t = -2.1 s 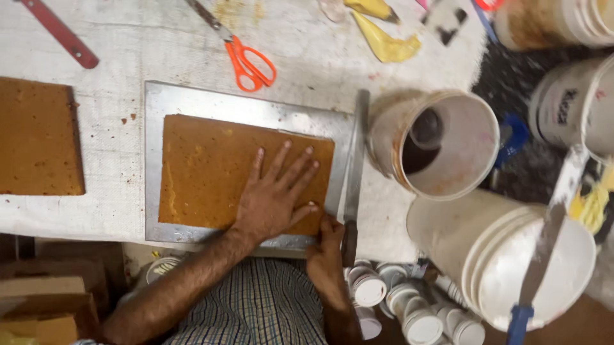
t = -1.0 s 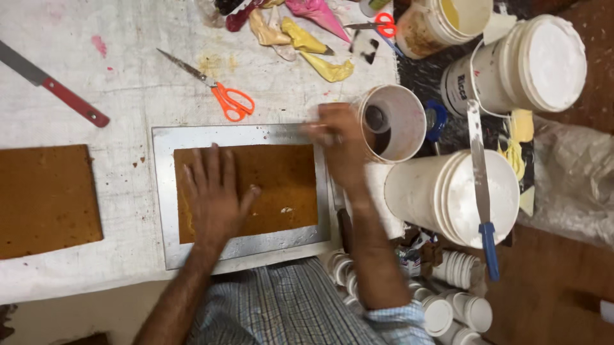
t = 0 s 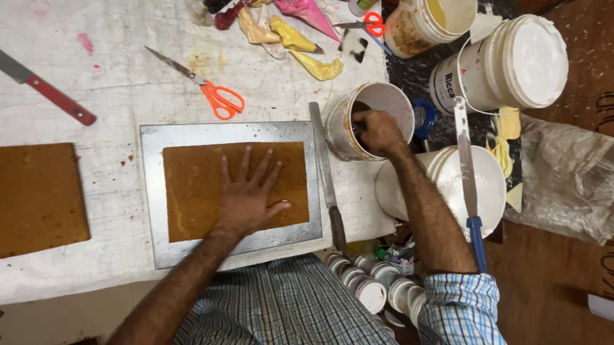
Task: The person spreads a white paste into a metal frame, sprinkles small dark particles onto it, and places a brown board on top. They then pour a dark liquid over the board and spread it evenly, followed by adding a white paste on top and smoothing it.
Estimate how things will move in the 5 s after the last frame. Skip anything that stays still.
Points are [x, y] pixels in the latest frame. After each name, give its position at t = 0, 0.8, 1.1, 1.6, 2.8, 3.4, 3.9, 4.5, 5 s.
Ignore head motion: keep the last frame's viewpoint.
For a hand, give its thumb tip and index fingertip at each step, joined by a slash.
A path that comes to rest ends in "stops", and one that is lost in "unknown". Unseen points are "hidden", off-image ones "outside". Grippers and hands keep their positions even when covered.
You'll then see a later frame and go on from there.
small clear plastic cup: [360, 123] [371, 130] [287, 162] [223, 194] [193, 119] [321, 119] [294, 120] [266, 125] [313, 143]
left hand: [290, 207]/[281, 164] [228, 205]/[181, 166] [242, 209]/[196, 161] [224, 219]/[164, 177] [226, 182]/[172, 144] [307, 211]/[284, 153] [260, 196]/[216, 144] [240, 176]/[189, 123] [286, 226]/[259, 164]
right hand: [363, 133]/[350, 120] [390, 131]/[387, 112] [312, 157]/[309, 141] [252, 183]/[251, 168] [231, 110]/[229, 93] [347, 116]/[348, 100] [320, 116]/[320, 98] [294, 118]/[295, 100] [339, 138]/[340, 119]

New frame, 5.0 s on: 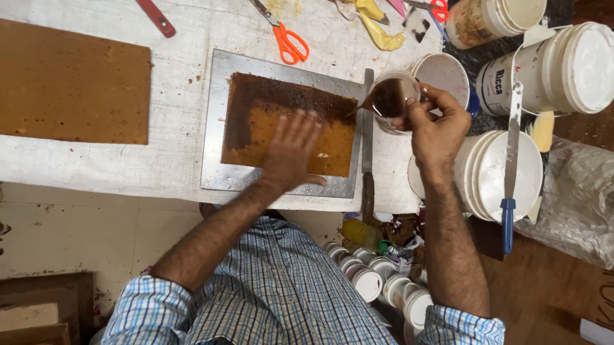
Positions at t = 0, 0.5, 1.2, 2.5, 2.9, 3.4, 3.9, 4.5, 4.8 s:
small clear plastic cup: [392, 97] [340, 73] [383, 109] [328, 119] [450, 112] [425, 106] [407, 102] [400, 111] [330, 120]
left hand: [327, 184]/[314, 120] [282, 135]/[240, 72] [320, 188]/[312, 124] [283, 170]/[252, 109] [288, 180]/[262, 116] [297, 192]/[277, 135] [318, 191]/[326, 146] [290, 185]/[257, 132] [272, 163]/[233, 105]
right hand: [413, 100]/[417, 84] [361, 74]/[365, 59] [402, 111]/[407, 99] [336, 139]/[338, 127] [438, 112]/[447, 101] [406, 119]/[399, 110] [422, 112]/[417, 93] [419, 116]/[415, 92] [347, 118]/[342, 100]

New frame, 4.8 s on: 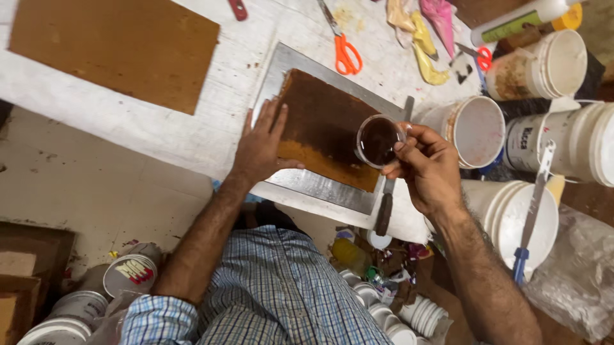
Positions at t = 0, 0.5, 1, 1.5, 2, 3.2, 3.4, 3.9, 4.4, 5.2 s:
small clear plastic cup: [379, 141] [351, 123] [370, 143] [415, 164] [392, 165] [346, 136] [373, 150] [417, 169] [374, 142] [378, 59]
left hand: [303, 168]/[280, 103] [299, 170]/[268, 102] [327, 182]/[286, 125] [379, 201]/[334, 165] [367, 184]/[310, 170] [327, 159]/[260, 150] [348, 169]/[285, 159] [391, 195]/[341, 176] [327, 170]/[273, 132] [317, 131]/[288, 68]
right hand: [398, 143]/[396, 125] [372, 126]/[369, 107] [389, 145]/[385, 125] [433, 169]/[432, 150] [409, 168]/[406, 149] [363, 136]/[360, 117] [391, 152]/[389, 133] [434, 171]/[432, 153] [395, 147]/[395, 126] [398, 68]/[407, 47]

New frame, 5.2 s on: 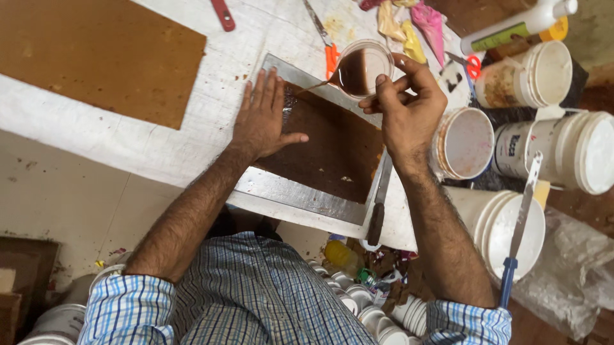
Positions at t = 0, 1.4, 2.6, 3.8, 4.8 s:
small clear plastic cup: [365, 70] [423, 148] [455, 141] [445, 158] [425, 137]
left hand: [308, 139]/[277, 77] [325, 211]/[314, 150] [260, 163]/[221, 137] [342, 221]/[333, 159] [335, 169]/[321, 102]
right hand: [384, 78]/[392, 58] [434, 155]/[445, 144] [460, 143]/[465, 132] [465, 163]/[464, 145] [440, 149]/[451, 130]

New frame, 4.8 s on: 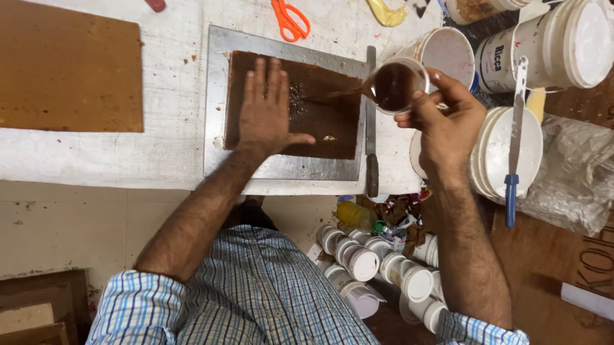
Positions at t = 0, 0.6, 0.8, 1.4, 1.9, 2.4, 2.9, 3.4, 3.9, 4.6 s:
small clear plastic cup: [398, 86] [369, 117] [340, 104] [359, 35] [422, 74] [402, 131] [347, 124] [375, 131] [336, 115] [390, 79]
left hand: [314, 143]/[282, 74] [285, 161]/[239, 101] [282, 156]/[237, 94] [293, 111]/[247, 50] [345, 179]/[343, 115] [284, 170]/[239, 118] [299, 165]/[241, 125] [324, 179]/[295, 126] [275, 164]/[232, 103] [137, 84]/[67, 44]
right hand: [417, 96]/[425, 71] [388, 124]/[395, 103] [360, 108]/[364, 84] [376, 43]/[385, 20] [436, 82]/[450, 62] [418, 140]/[427, 123] [363, 133]/[373, 115] [388, 140]/[399, 129] [348, 124]/[359, 112] [391, 93]/[400, 86]

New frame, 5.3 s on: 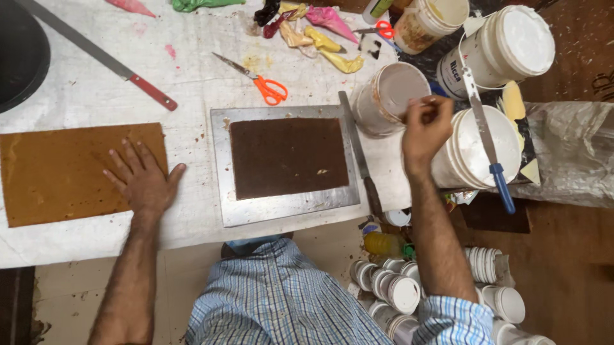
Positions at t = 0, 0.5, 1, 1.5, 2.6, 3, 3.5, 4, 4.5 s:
small clear plastic cup: [367, 102] [383, 105] stops
long knife with dark wooden handle: [360, 156] [360, 156] [357, 151] [341, 169] [376, 184] [361, 170] [358, 152] [351, 152] [351, 152]
blue-handled palette knife: [486, 140] [486, 140] [486, 140] [486, 140] [486, 140] [486, 140] [486, 140] [471, 145] [522, 200]
left hand: [184, 163]/[139, 141] [256, 171]/[214, 143] [336, 185]/[327, 141] [336, 173]/[320, 135] [260, 148]/[228, 126] [285, 188]/[253, 167] [144, 147]/[97, 131] [235, 140]/[225, 125] [460, 138]/[441, 129]
right hand: [412, 102]/[419, 104] [375, 158]/[376, 153] [365, 184]/[368, 167] [356, 199]/[356, 186] [374, 221]/[377, 207] [354, 211]/[362, 192] [360, 182]/[365, 170] [463, 154]/[485, 143] [525, 232]/[527, 205]

